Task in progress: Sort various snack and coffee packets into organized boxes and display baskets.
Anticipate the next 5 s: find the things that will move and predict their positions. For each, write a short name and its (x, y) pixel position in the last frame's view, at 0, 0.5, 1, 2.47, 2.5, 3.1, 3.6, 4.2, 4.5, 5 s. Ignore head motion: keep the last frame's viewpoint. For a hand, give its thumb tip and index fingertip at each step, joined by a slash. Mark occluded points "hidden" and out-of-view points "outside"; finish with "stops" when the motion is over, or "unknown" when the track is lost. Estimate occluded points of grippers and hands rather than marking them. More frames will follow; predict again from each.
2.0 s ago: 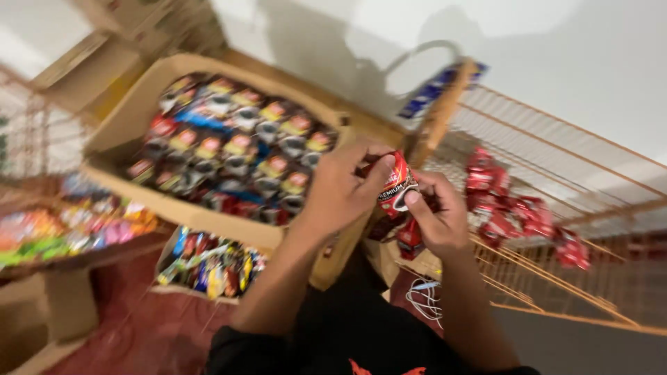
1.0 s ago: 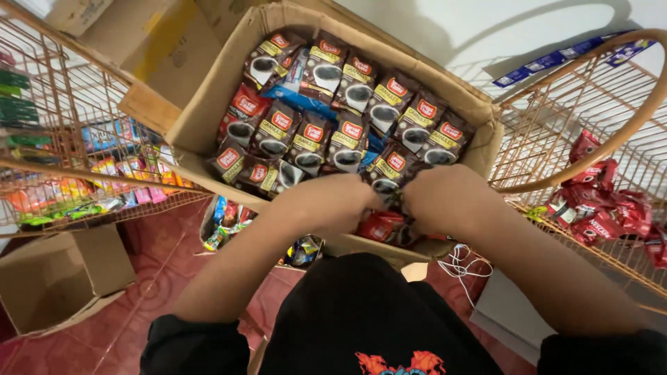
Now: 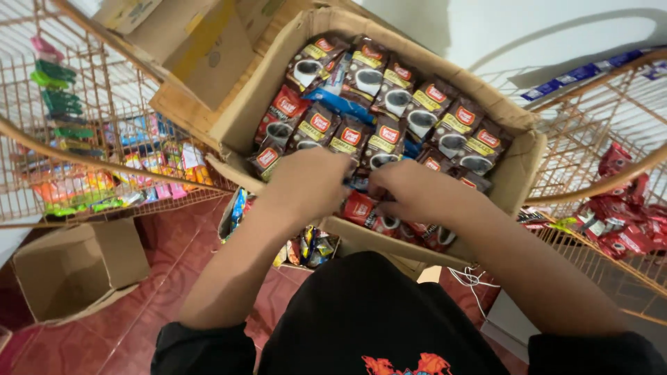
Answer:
red Great Taste Premium coffee packet: (371, 214) (359, 205) (359, 212) stops
red Great Taste Premium coffee packet: hidden hidden hidden hidden hidden outside outside (602, 224) (427, 164) (313, 108)
red Great Taste Premium coffee packet: hidden hidden hidden outside outside outside (641, 247) (575, 210) (468, 173) (363, 121)
left hand: (344, 191)/(340, 173) (307, 170)/(315, 167) (350, 183)/(351, 174) outside outside outside outside (643, 239)/(607, 194) (436, 175)/(411, 135) (307, 105)/(286, 73)
right hand: (383, 212)/(377, 196) (380, 227)/(374, 214) (373, 204)/(371, 198) outside outside outside outside (656, 200)/(615, 179) (498, 193)/(509, 140) (370, 115)/(399, 89)

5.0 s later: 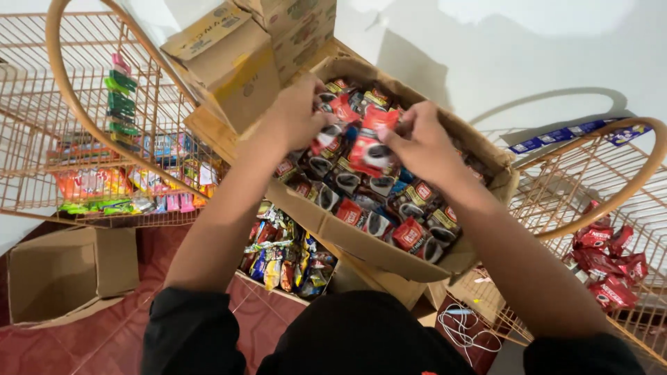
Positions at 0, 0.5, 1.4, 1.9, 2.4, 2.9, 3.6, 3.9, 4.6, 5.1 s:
red Great Taste Premium coffee packet: (335, 121) (332, 128) (307, 133) stops
red Great Taste Premium coffee packet: (374, 141) (350, 157) (340, 152) (335, 150) stops
red Nescafe coffee packet: hidden hidden hidden hidden hidden (592, 310) (616, 303) (584, 306) (564, 274) (482, 221)
red Nescafe coffee packet: hidden hidden hidden hidden hidden hidden (632, 313) (626, 311) (609, 297) (524, 234)
left hand: (331, 116)/(318, 89) (324, 129)/(315, 106) (399, 149)/(381, 143) (554, 247)/(564, 232) (636, 322)/(635, 310) (604, 321)/(621, 297) (656, 315)/(636, 302) (621, 281)/(614, 284) (581, 283)/(575, 271) (493, 235)/(487, 204)
right hand: (383, 132)/(410, 115) (353, 173)/(352, 152) (395, 157)/(403, 152) (543, 251)/(545, 246) (631, 319)/(632, 316) (605, 325)/(628, 314) outside/(657, 320) outside/(653, 300) outside/(654, 293) (566, 239)/(559, 220)

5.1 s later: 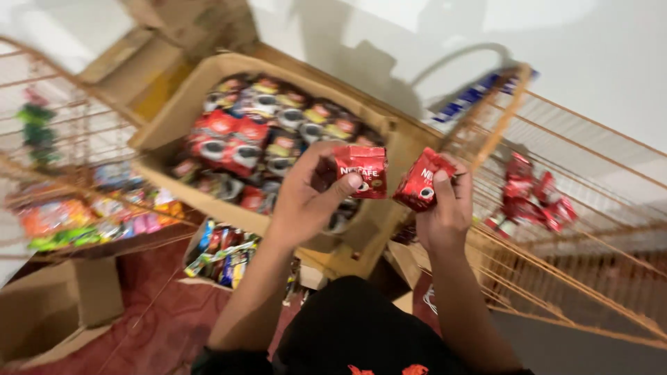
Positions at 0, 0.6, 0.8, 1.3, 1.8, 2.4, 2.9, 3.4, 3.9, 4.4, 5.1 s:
red Nescafe coffee packet: (361, 172) (257, 165) (263, 173) (264, 162) (273, 166) (282, 171) stops
red Nescafe coffee packet: (424, 180) (301, 146) (304, 147) (300, 149) (312, 154) stops
red Nescafe coffee packet: hidden hidden hidden hidden hidden hidden hidden (508, 223) (537, 232) (547, 226) (530, 213)
red Nescafe coffee packet: hidden hidden hidden hidden hidden hidden hidden (557, 237) (573, 242) (557, 243) (556, 233)
left hand: (356, 179)/(349, 152) (250, 164)/(240, 149) (258, 168)/(244, 156) (261, 173)/(250, 158) (302, 141)/(296, 125) (523, 237)/(526, 228) (518, 254)/(515, 218) (519, 214)/(515, 214) (546, 235)/(527, 215) (547, 244)/(546, 227) (537, 211)/(535, 203)
right hand: (444, 173)/(439, 157) (301, 149)/(299, 130) (307, 152)/(302, 135) (298, 165)/(301, 146) (321, 131)/(328, 131) (557, 224)/(543, 221) (539, 222)/(536, 244) (570, 241)/(570, 237) (596, 241)/(583, 230) (573, 239)/(564, 229) (574, 230)/(570, 220)

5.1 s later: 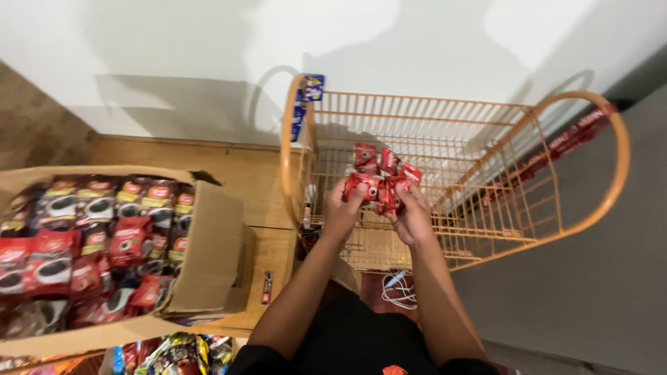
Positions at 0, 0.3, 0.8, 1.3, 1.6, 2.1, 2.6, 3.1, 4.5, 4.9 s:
red Nescafe coffee packet: (362, 189) (357, 194) (363, 237) (357, 245) (361, 239) (364, 215) hidden hidden (382, 231) (378, 236)
red Nescafe coffee packet: (391, 195) (388, 190) (393, 200) (396, 215) (396, 203) (385, 184) (406, 192) (389, 202) (409, 198) (411, 198)
left hand: (363, 185)/(363, 178) (352, 195)/(352, 188) (386, 218)/(375, 209) (383, 222)/(378, 217) (385, 210)/(381, 211) (373, 183)/(359, 151) (389, 195)/(390, 189) (377, 190)/(379, 186) (400, 200)/(398, 194) (395, 202)/(389, 193)
right hand: (400, 185)/(395, 178) (400, 180)/(398, 173) (402, 189)/(406, 180) (406, 192)/(407, 193) (409, 182)/(407, 182) (402, 199)/(408, 192) (418, 202)/(425, 194) (406, 202)/(416, 199) (419, 181)/(411, 178) (426, 175)/(417, 174)

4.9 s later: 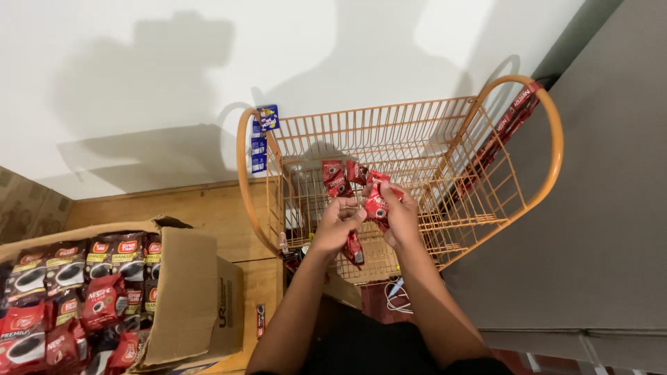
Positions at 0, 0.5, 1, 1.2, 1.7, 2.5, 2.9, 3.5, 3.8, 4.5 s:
red Nescafe coffee packet: (353, 249) (351, 264) (347, 259) (344, 262) (277, 287) outside (117, 360) (120, 349) (101, 354) (100, 351)
red Nescafe coffee packet: (377, 205) (374, 208) (371, 210) (367, 212) (285, 214) (115, 307) (122, 317) (140, 311) (140, 311) (132, 307)
left hand: (363, 212)/(357, 205) (367, 223)/(373, 221) (363, 221)/(369, 226) (359, 222)/(364, 229) (257, 247)/(265, 256) (32, 362)/(36, 345) (78, 366)/(78, 348) (89, 360)/(91, 345) (60, 362)/(64, 345) (64, 360)/(59, 339)
right hand: (385, 182)/(377, 182) (381, 186)/(372, 188) (380, 186)/(356, 195) (381, 187)/(357, 191) (287, 193)/(269, 198) (77, 333)/(75, 313) (80, 329)/(86, 313) (109, 334)/(102, 311) (105, 331)/(107, 311) (97, 331)/(87, 300)

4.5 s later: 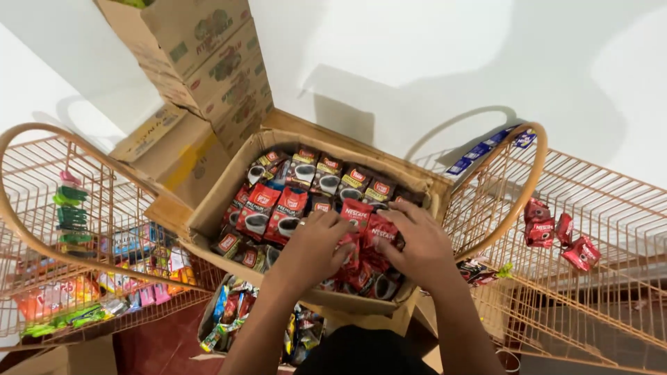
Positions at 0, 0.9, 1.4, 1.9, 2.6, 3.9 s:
red Nescafe coffee packet: (540, 232) (540, 232) (538, 242) (558, 248) (585, 255) (589, 276)
red Nescafe coffee packet: (582, 253) (582, 253) (570, 265) (587, 280) (558, 302) (573, 323)
left hand: (349, 248)/(353, 230) (561, 283)/(550, 265) (536, 239)/(509, 226) (544, 242)/(536, 230) (568, 253)/(563, 244) (591, 248)/(576, 266)
right hand: (376, 241)/(382, 214) (595, 283)/(605, 280) (571, 272)/(587, 277) (602, 282)/(607, 288) (590, 273)/(590, 272) (591, 298)/(613, 267)

